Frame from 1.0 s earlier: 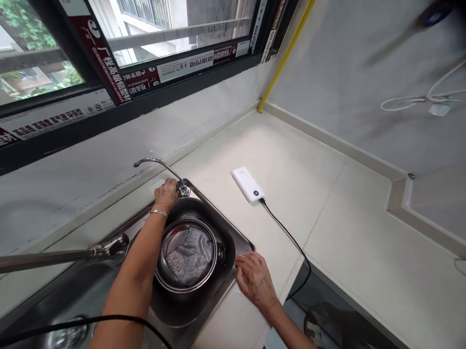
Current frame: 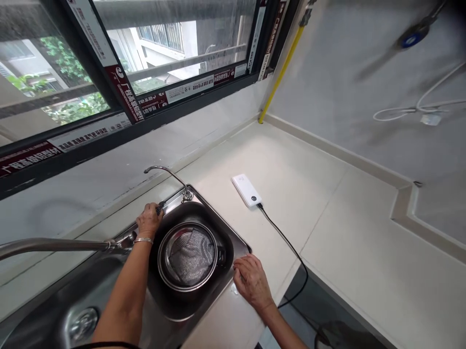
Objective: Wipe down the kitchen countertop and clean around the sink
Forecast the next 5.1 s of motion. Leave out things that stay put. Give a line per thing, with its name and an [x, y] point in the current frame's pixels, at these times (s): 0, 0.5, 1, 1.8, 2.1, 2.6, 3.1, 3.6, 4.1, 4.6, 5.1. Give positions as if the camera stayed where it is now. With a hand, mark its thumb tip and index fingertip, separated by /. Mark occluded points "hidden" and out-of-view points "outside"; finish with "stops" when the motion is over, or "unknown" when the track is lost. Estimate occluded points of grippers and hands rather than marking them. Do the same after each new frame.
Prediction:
steel wool scrubber: [159, 207] [163, 207] [168, 226] [181, 274] [193, 285] [215, 305] [234, 269] [247, 244] [248, 249] [244, 245] [241, 238]
left hand: [162, 209]/[158, 207] [164, 208]/[160, 207] [181, 197]/[178, 194] [177, 270]/[178, 266] [189, 284]/[190, 271] [217, 313]/[217, 287] [216, 314]/[215, 288] [190, 324]/[194, 312] [185, 327]/[191, 316] stops
right hand: [239, 268]/[232, 268] [239, 269]/[231, 267] [238, 268]/[231, 266] [238, 269]/[232, 272] [234, 273]/[229, 273] [223, 323]/[223, 295] unknown

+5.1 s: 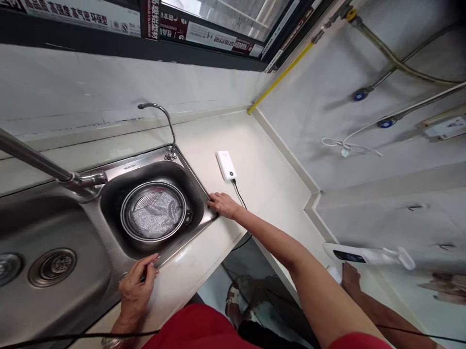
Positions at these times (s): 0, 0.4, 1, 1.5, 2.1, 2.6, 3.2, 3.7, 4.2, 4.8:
steel wool scrubber: [210, 204] [215, 209] [212, 206] [211, 208] [217, 212] [208, 205] [215, 212] [212, 200] [213, 238] [171, 249]
left hand: [151, 264]/[156, 258] [149, 264]/[154, 258] [152, 263]/[158, 257] [152, 263]/[157, 257] [156, 260]/[161, 254] [157, 260]/[162, 254] [157, 260]/[163, 254] [158, 260]/[164, 254] [161, 257]/[164, 251] [177, 257]/[170, 239]
right hand: [213, 205]/[209, 206] [218, 214]/[216, 215] [214, 208]/[212, 209] [211, 207]/[211, 203] [217, 212]/[219, 210] [210, 204]/[211, 201] [217, 212]/[218, 209] [211, 189]/[210, 195] [213, 218]/[205, 228] [177, 245]/[172, 233]

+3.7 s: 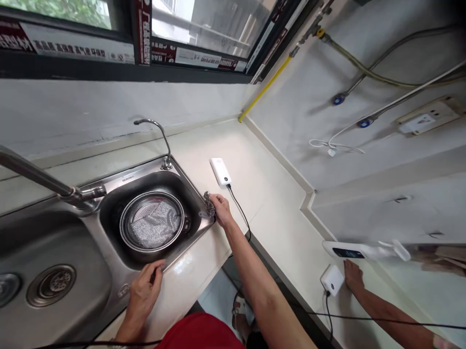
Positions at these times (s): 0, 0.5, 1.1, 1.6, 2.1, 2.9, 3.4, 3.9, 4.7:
steel wool scrubber: [209, 206] [211, 242] [171, 256] [85, 277] [82, 253] [90, 212] [34, 278] [68, 257] [47, 165]
left hand: [158, 268]/[163, 262] [161, 266]/[164, 259] [176, 264]/[169, 246] [87, 272]/[86, 269] [77, 246]/[86, 244] [103, 211]/[94, 209] [23, 276]/[30, 278] [57, 252]/[60, 250] [51, 175]/[47, 165]
right hand: [207, 195]/[206, 201] [210, 222]/[202, 233] [177, 252]/[171, 241] [186, 250]/[181, 246] stops

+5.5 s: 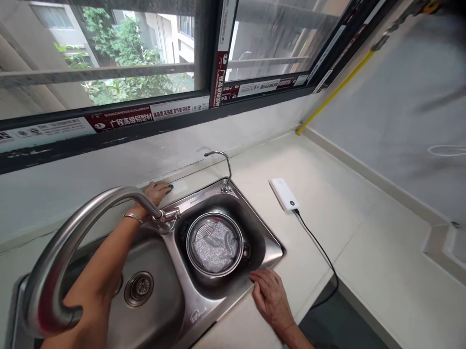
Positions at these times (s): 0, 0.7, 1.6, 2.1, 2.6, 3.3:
steel wool scrubber: [168, 187] hidden [232, 275] [238, 272] [212, 208] [213, 169]
left hand: [165, 196]/[171, 190] [140, 208]/[143, 202] [235, 285]/[229, 270] [178, 256]/[163, 248] [174, 242]/[161, 241] [173, 242]/[164, 244]
right hand: [258, 283]/[250, 278] [257, 282]/[249, 278] [247, 277]/[240, 263] [241, 259]/[237, 251] [213, 202]/[210, 197] [219, 167]/[217, 166]

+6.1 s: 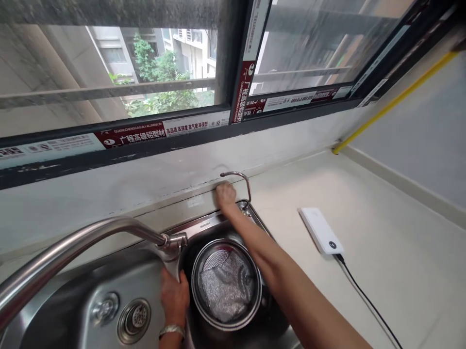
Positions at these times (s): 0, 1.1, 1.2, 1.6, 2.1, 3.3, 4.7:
steel wool scrubber: hidden [184, 203] [170, 210] [162, 208] [198, 199] [194, 201] [212, 198]

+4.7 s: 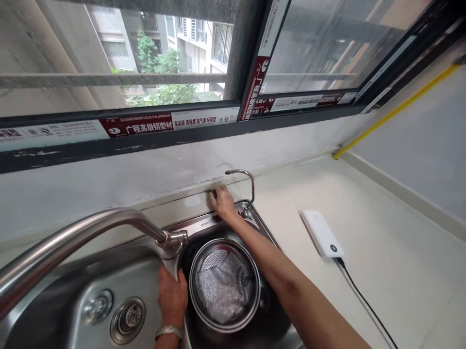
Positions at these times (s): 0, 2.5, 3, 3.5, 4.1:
steel wool scrubber: [213, 195] [238, 181] [248, 178] [246, 178] [234, 183]
right hand: [213, 193]/[211, 192] [238, 181]/[234, 181] [254, 177]/[252, 178] [245, 180]/[243, 178] [232, 183]/[231, 184]

